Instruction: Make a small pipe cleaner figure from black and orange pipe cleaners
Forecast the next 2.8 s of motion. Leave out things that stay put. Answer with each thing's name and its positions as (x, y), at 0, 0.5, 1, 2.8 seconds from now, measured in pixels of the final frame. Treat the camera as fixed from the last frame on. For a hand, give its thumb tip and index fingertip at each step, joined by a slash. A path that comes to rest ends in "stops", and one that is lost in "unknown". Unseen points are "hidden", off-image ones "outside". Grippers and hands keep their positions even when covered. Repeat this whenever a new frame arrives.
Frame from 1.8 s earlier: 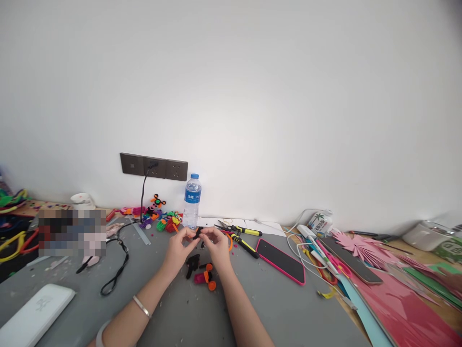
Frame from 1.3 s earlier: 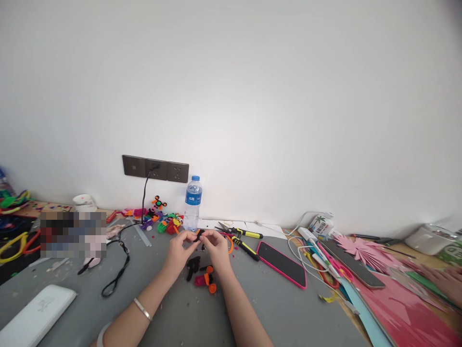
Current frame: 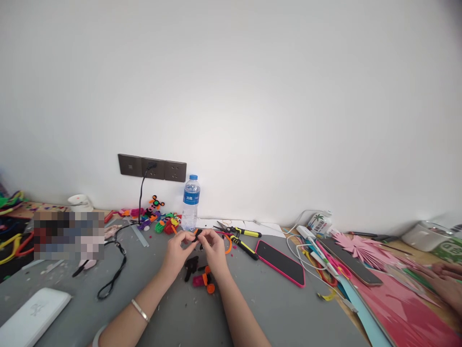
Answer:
small black pipe cleaner piece: (199, 233) (198, 236) (198, 238) (204, 254)
left hand: (196, 240)/(194, 242) (194, 239)/(197, 236) (196, 240)/(199, 238) (201, 204)/(190, 197)
right hand: (200, 236)/(200, 238) (205, 234)/(204, 229) (203, 238)/(200, 239) (226, 226)/(227, 225)

